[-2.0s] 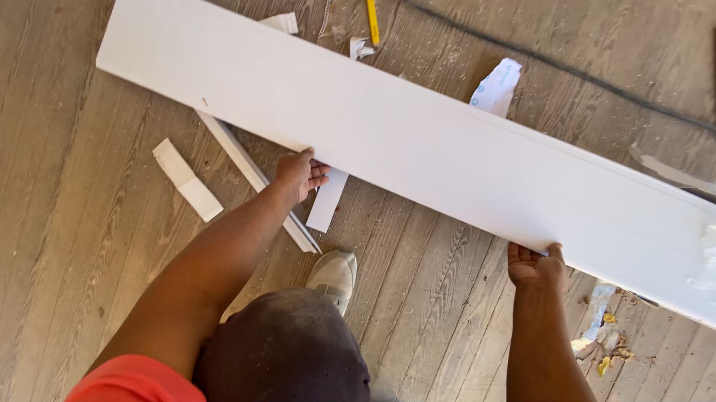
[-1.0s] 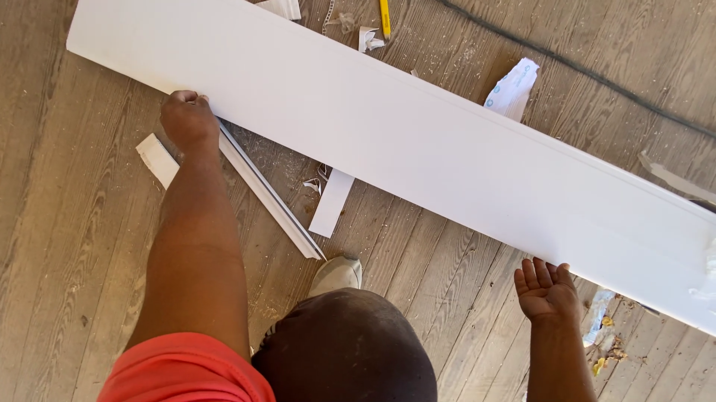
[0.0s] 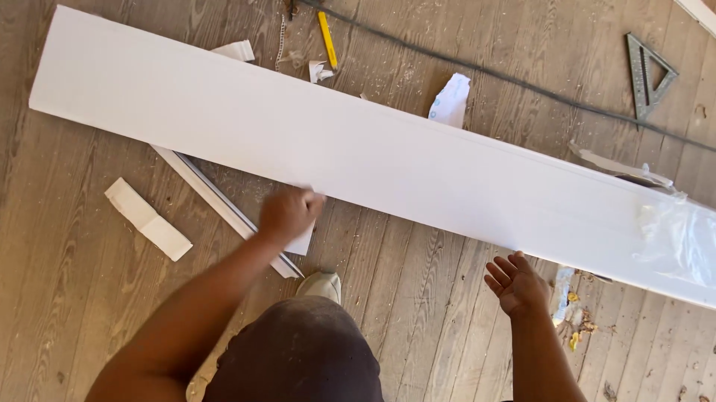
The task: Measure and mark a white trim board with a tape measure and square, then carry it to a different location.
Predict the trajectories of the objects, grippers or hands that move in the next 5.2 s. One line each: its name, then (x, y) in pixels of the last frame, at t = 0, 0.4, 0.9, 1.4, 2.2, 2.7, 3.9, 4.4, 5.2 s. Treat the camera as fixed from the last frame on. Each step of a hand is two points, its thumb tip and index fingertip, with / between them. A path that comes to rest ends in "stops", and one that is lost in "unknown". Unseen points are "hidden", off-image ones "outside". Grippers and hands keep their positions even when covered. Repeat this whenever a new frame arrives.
black and yellow tape measure: hidden outside outside outside (387, 314) outside outside (590, 362) outside
left hand: (320, 199)/(303, 215) (322, 46)/(313, 19) (327, 0)/outside outside (371, 273)/(371, 273) outside (81, 179)/(102, 177) (418, 313)/(436, 330) (13, 221)/(41, 214)
right hand: (525, 255)/(514, 259) (498, 295)/(489, 301) (409, 304)/(414, 281) (409, 301)/(400, 273) (377, 287)/(368, 267) outside (664, 361)/(625, 363) (563, 384)/(512, 352) outside

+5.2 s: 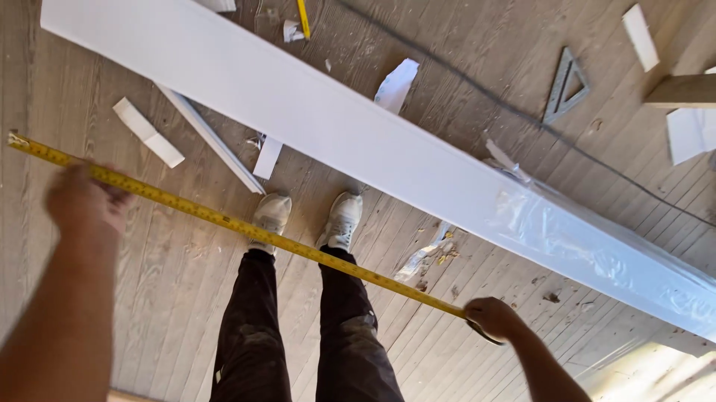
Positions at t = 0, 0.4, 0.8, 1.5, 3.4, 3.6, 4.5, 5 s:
black and yellow tape measure: (480, 324) (408, 256) (392, 202) (389, 185) (476, 205) (481, 206) (462, 206) (461, 204)
yellow carpenter pencil: (303, 18) (303, 18) (303, 18) (303, 18) (346, 44) (446, 122) (443, 125) (442, 127)
left hand: (80, 170)/(90, 165) (331, 261)/(334, 257) (339, 290)/(344, 297) (324, 269)/(333, 274) (352, 70)/(346, 66) (422, 123)/(418, 117) (312, 69)/(302, 75) (434, 128)/(426, 124)
right hand: (463, 313)/(461, 315) (395, 241)/(395, 243) (381, 189)/(382, 194) (379, 168)/(382, 176) (473, 199)/(471, 203) (476, 200)/(475, 204) (461, 199)/(459, 204) (460, 198)/(456, 203)

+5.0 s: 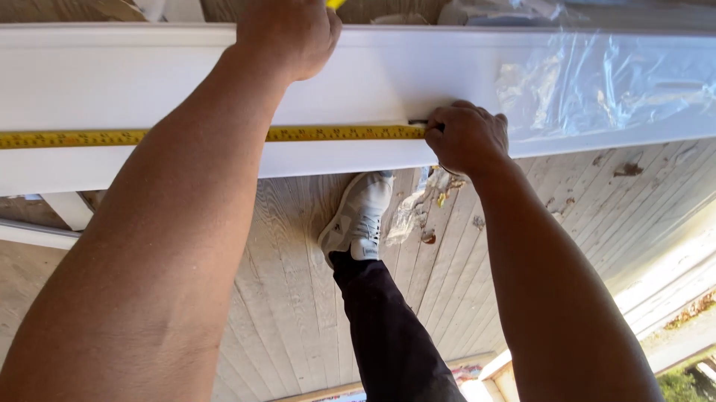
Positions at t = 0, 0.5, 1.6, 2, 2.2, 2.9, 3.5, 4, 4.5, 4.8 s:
black and yellow tape measure: (443, 138) (441, 134) (440, 138) (439, 136) (436, 133) (488, 129) (499, 121) (498, 120) (492, 119) (490, 122)
yellow carpenter pencil: (333, 4) hidden hidden (285, 169) (283, 186) (342, 169) (426, 184) (477, 196) (488, 168) (493, 170)
right hand: (437, 130)/(435, 138) (434, 125)/(433, 134) (433, 126)/(432, 135) (432, 125)/(430, 133) (430, 122)/(429, 130) (477, 117)/(481, 124) (491, 112)/(495, 116) (493, 108)/(496, 110) (490, 106)/(492, 111) (493, 102)/(499, 103)

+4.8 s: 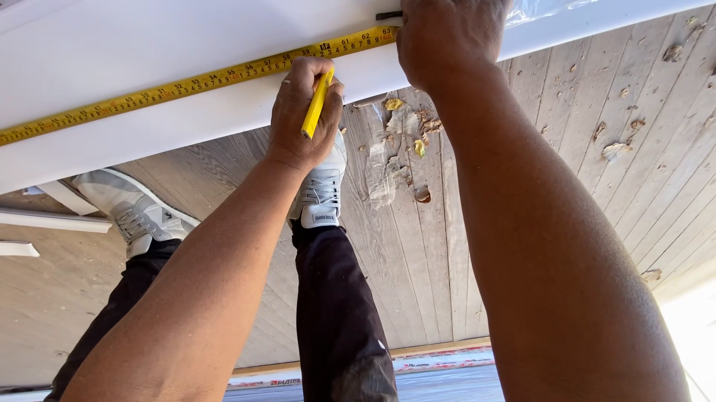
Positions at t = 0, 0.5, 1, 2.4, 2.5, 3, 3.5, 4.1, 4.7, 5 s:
black and yellow tape measure: (414, 38) (414, 36) (415, 37) (420, 38) (419, 37) (421, 38) (424, 52) (429, 56) (278, 265) (284, 278)
yellow carpenter pencil: (317, 104) (321, 96) (322, 99) (333, 97) (336, 106) (301, 223) (222, 296) (211, 328) outside (277, 383)
left hand: (339, 82)/(329, 69) (334, 79)/(328, 67) (332, 79)/(323, 70) (339, 84)/(332, 73) (341, 90)/(335, 80) (318, 203)/(312, 191) (242, 277)/(231, 263) (233, 312)/(225, 302) outside/(255, 392) (278, 400)/(273, 376)
right hand: (410, 8)/(417, 7) (413, 13)/(422, 13) (408, 12)/(418, 13) (411, 14)/(421, 18) (412, 14)/(420, 19) (413, 20)/(422, 28) (417, 41)/(428, 52) (421, 48)/(428, 47) (257, 243)/(258, 242) (251, 263)/(275, 263)

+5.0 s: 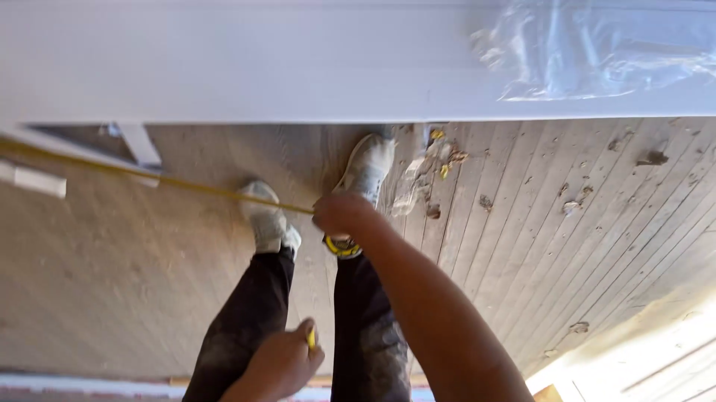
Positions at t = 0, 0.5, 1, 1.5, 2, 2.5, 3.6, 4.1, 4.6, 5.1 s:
black and yellow tape measure: (342, 239) (406, 294) (496, 206) (571, 78) (610, 56) stops
yellow carpenter pencil: (311, 338) (280, 323) (283, 287) (403, 277) (459, 166) (557, 20) outside outside outside (442, 168)
gray metal speed square: hidden hidden hidden hidden hidden hidden outside outside outside (421, 137)
left hand: (313, 351)/(305, 334) (291, 339)/(284, 341) (291, 314)/(281, 307) (404, 290)/(395, 299) (457, 183)/(447, 171) (434, 88)/(398, 24) (408, 82)/(384, 18) (401, 78)/(381, 10) (402, 68)/(383, 1) (403, 165)/(380, 122)
right hand: (319, 221)/(332, 228) (382, 265)/(391, 271) (523, 178)/(508, 189) (610, 47)/(583, 70) (586, 81)/(582, 82) (540, 24)/(528, 32) outside outside outside (433, 150)/(446, 145)

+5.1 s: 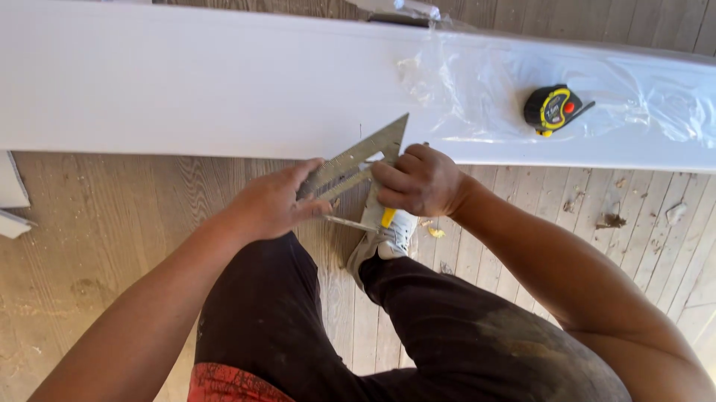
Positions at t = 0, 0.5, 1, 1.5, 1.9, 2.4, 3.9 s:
yellow carpenter pencil: (388, 214) (395, 182) (399, 171) (400, 168) (403, 162) (405, 160) (404, 109)
gray metal speed square: (360, 174) (337, 124) (341, 122) (340, 117) stops
left hand: (334, 201)/(315, 160) (319, 166)/(293, 115) (320, 166)/(306, 148) (318, 160)/(306, 155) (314, 162)/(301, 157) (311, 162)/(297, 159) (306, 164)/(307, 140)
right hand: (376, 191)/(392, 188) (396, 173)/(401, 170) (403, 170)/(405, 160) (405, 167)/(406, 159) (406, 164)/(406, 156) (406, 162)/(408, 156) (398, 101)/(392, 104)

